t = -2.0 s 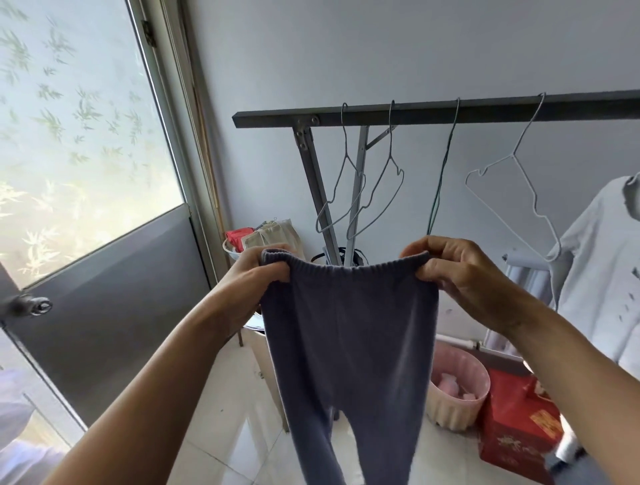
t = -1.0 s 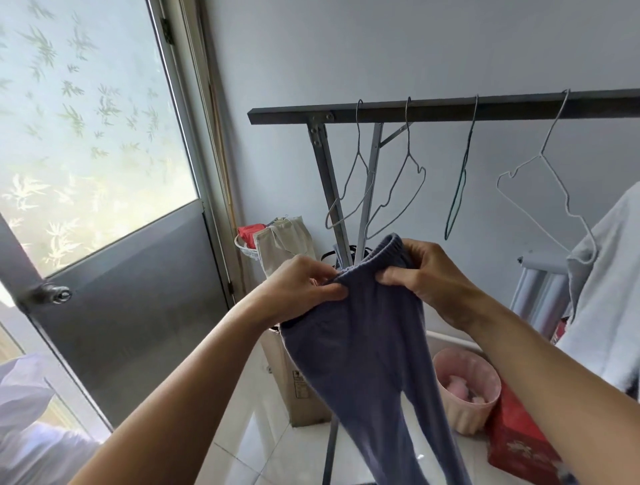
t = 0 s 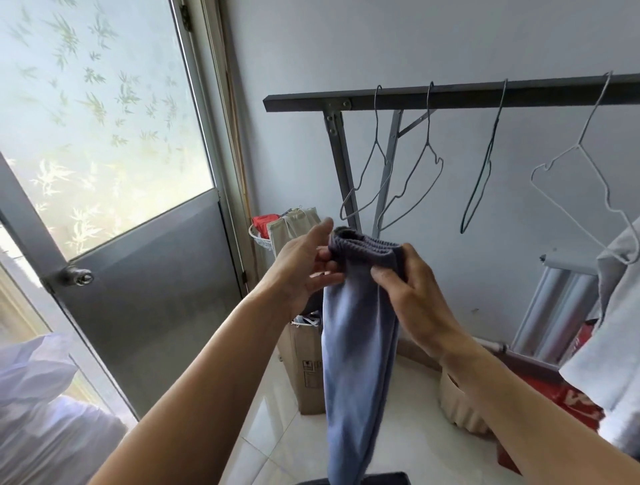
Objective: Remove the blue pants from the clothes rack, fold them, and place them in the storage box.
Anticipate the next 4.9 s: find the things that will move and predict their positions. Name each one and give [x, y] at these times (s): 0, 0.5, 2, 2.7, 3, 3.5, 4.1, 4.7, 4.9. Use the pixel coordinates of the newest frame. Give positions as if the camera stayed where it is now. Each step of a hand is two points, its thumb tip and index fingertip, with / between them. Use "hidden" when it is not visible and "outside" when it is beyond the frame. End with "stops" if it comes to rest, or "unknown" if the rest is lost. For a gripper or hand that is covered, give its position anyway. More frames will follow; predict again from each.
blue pants: [360, 350] [375, 338] [333, 350] [332, 348] [330, 359] [334, 347] [345, 348] [324, 319] [315, 311]
left hand: [339, 223]/[345, 244] [354, 315]/[360, 310] [308, 273]/[300, 272] [309, 285]/[305, 269] [311, 286]/[305, 264] [303, 280]/[306, 278] [335, 266]/[325, 274] [317, 226]/[305, 244] [318, 226]/[300, 245]
right hand: [373, 262]/[372, 260] [405, 225]/[387, 228] [345, 298]/[360, 269] [345, 289]/[342, 271] [351, 294]/[348, 266] [353, 279]/[357, 276] [347, 281]/[369, 259] [353, 381]/[339, 372] [362, 362]/[352, 347]

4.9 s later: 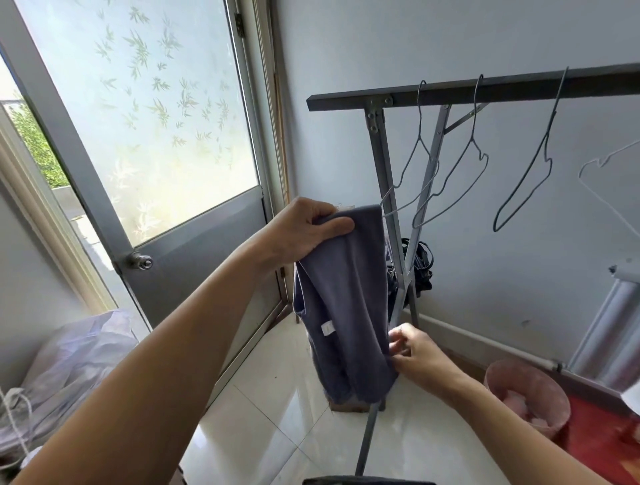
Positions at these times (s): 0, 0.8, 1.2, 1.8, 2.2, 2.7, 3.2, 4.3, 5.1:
blue pants: [347, 305] [352, 328] [353, 343] [343, 357] [350, 340] [351, 349] [327, 376] outside outside
left hand: [352, 222]/[335, 239] [310, 235]/[297, 224] [335, 316]/[325, 301] [321, 334]/[320, 291] [320, 306]/[321, 298] [334, 328]/[336, 340] [303, 352]/[305, 366] outside outside
right hand: [392, 360]/[383, 345] [360, 299]/[350, 296] [365, 295]/[351, 302] [362, 332]/[358, 297] [374, 298]/[368, 289] [372, 295]/[374, 304] [339, 363]/[340, 366] outside outside

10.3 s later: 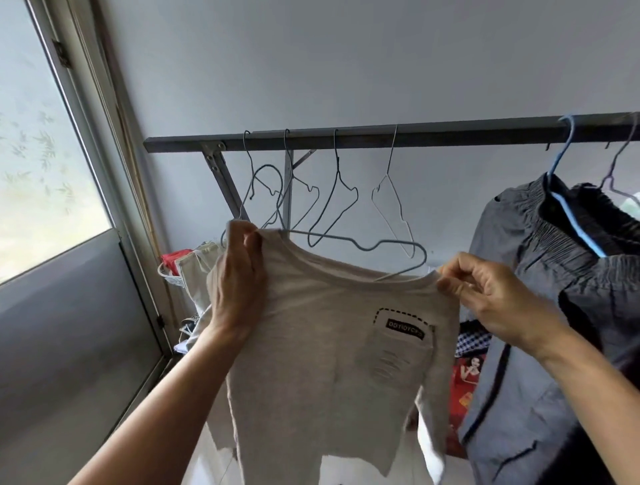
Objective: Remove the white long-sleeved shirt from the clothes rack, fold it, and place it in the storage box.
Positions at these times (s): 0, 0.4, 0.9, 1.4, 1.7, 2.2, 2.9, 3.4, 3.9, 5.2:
white long-sleeved shirt: [330, 360] [288, 368] [307, 382] [290, 357] [287, 349] [266, 352] [238, 384] [222, 398] [237, 399] [280, 412]
white wire hanger: [300, 255] [329, 284] [399, 290] [385, 181] [365, 179] [359, 208] stops
left hand: [254, 230]/[251, 233] [286, 244]/[283, 249] [294, 273]/[299, 281] [322, 263]/[320, 269] [309, 244]/[312, 251] [293, 235]/[297, 242] [263, 246]/[264, 263] [153, 282]/[150, 299] [156, 298]/[155, 315] [241, 274]/[278, 289]
right hand: [434, 283]/[439, 290] [413, 310]/[405, 296] [461, 260]/[474, 275] [428, 170]/[430, 180] [389, 191]/[395, 183] [316, 261]/[304, 245] [264, 305]/[266, 306] [302, 307]/[311, 320] [302, 308]/[309, 314] [247, 294]/[258, 298]

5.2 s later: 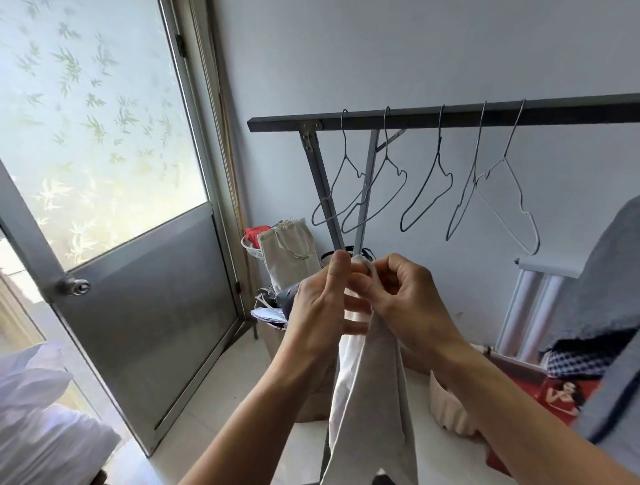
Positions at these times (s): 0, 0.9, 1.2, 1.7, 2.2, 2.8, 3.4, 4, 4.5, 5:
white long-sleeved shirt: [372, 390] [376, 366] [360, 341] [348, 325] [346, 299] [355, 321] [367, 336] [355, 331] [377, 361] [358, 362]
left hand: [346, 250]/[378, 270] [375, 272]/[370, 272] [376, 228]/[374, 240] [367, 207]/[364, 219] [345, 193]/[339, 206] [355, 201]/[351, 201] [367, 215]/[381, 207] [367, 214]/[363, 197] [358, 311]/[376, 316] [347, 300]/[349, 308]
right hand: [348, 270]/[355, 276] [379, 259]/[382, 266] [394, 321]/[380, 308] [385, 277]/[378, 275] [401, 258]/[398, 261] [417, 275]/[401, 272] [388, 242]/[376, 259] [370, 282]/[364, 274] [387, 273]/[373, 281] [391, 295]/[393, 256]

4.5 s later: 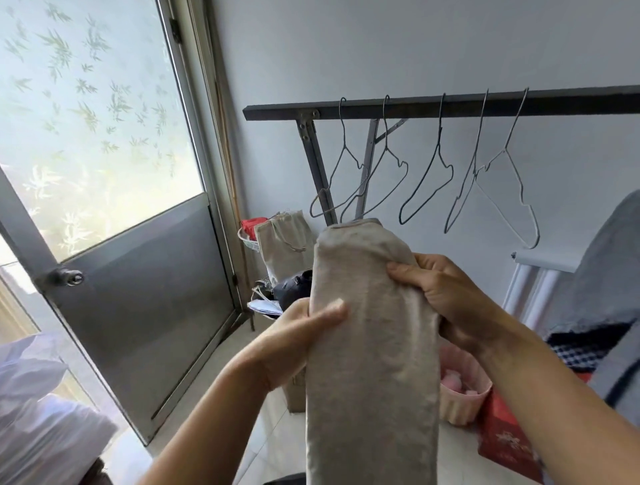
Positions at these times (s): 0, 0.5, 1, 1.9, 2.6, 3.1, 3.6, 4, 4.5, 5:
white long-sleeved shirt: [372, 355] [353, 355] [346, 345] [380, 343] [379, 330] [359, 334] [310, 333] [270, 340] [260, 391] outside
left hand: [353, 304]/[372, 310] [343, 293]/[345, 301] [326, 272]/[328, 280] [360, 315]/[319, 261] [337, 307]/[345, 290] [323, 289]/[335, 305] [269, 296]/[288, 308] [225, 315]/[257, 333] [248, 383]/[253, 389] [273, 475]/outside
right hand: [384, 266]/[369, 274] [388, 288]/[390, 249] [378, 286]/[383, 280] [396, 292]/[388, 297] [392, 272]/[399, 284] [395, 263]/[411, 244] [349, 278]/[320, 301] [294, 327]/[294, 322] [274, 378]/[274, 385] [299, 482]/outside

